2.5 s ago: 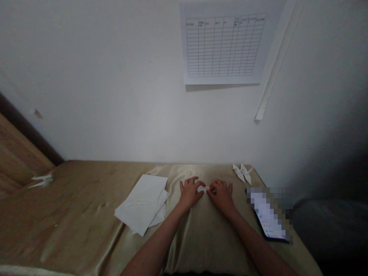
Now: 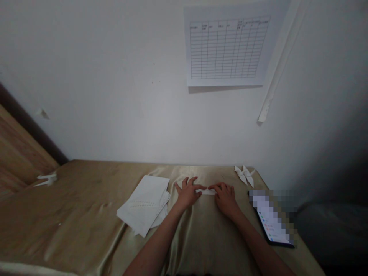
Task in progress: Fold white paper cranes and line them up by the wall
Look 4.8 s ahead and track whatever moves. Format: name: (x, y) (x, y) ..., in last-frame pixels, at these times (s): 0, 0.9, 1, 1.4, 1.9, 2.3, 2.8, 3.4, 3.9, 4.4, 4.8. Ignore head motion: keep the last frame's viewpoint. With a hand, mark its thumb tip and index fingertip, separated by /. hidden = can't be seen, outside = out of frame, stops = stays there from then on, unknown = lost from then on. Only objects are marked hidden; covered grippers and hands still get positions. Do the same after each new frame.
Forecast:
partly folded white paper crane: (207, 192) (208, 192) (207, 191) (206, 191) (207, 190) (206, 186) (211, 185) stops
left hand: (200, 194)/(205, 189) (202, 194)/(205, 189) (201, 194)/(205, 188) (200, 194)/(203, 187) (205, 197)/(204, 188) (204, 189)/(200, 180) (209, 193)/(211, 187) (211, 192)/(211, 187) (211, 191)/(211, 188) (207, 191)/(210, 188) (207, 189)/(209, 189)
right hand: (218, 195)/(210, 188) (215, 193)/(210, 187) (216, 194)/(210, 186) (218, 196)/(208, 189) (212, 192)/(209, 187) (212, 190)/(210, 191) stops

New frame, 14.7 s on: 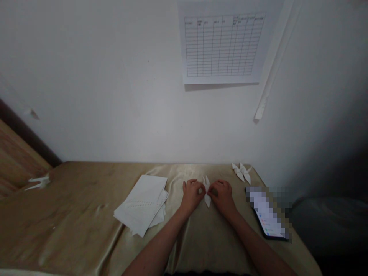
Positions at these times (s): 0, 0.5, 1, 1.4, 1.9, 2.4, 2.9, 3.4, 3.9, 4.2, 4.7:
left hand: (204, 193)/(206, 191) (205, 194)/(205, 190) (207, 206)/(205, 191) (203, 201)/(205, 192) (197, 185)/(201, 178) (201, 192)/(202, 192) (199, 192)/(201, 192) (199, 193)/(200, 193) (197, 193)/(198, 192) (196, 192)/(197, 191) (201, 197)/(204, 195)
right hand: (210, 192)/(209, 192) (210, 193)/(208, 191) (210, 203)/(209, 191) (211, 205)/(207, 191) (212, 205)/(206, 191) (213, 197)/(208, 195) (211, 197)/(204, 195) (210, 195)/(205, 194) (212, 196)/(204, 194) (211, 197)/(204, 195) (210, 194)/(206, 194)

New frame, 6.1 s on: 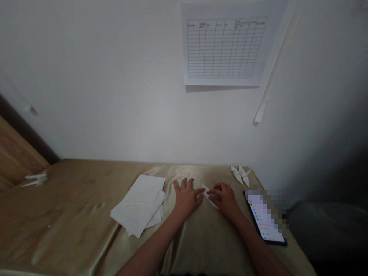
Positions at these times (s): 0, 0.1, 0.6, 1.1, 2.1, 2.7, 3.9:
left hand: (203, 196)/(205, 189) (204, 195)/(204, 187) (205, 197)/(206, 186) (207, 199)/(209, 190) (210, 207)/(212, 198) (209, 213)/(213, 199) (205, 197)/(207, 195)
right hand: (210, 197)/(208, 193) (210, 197)/(208, 193) (211, 198)/(208, 194) (212, 198)/(213, 194) (217, 190)/(213, 187) (220, 192)/(213, 189) (216, 190)/(213, 192)

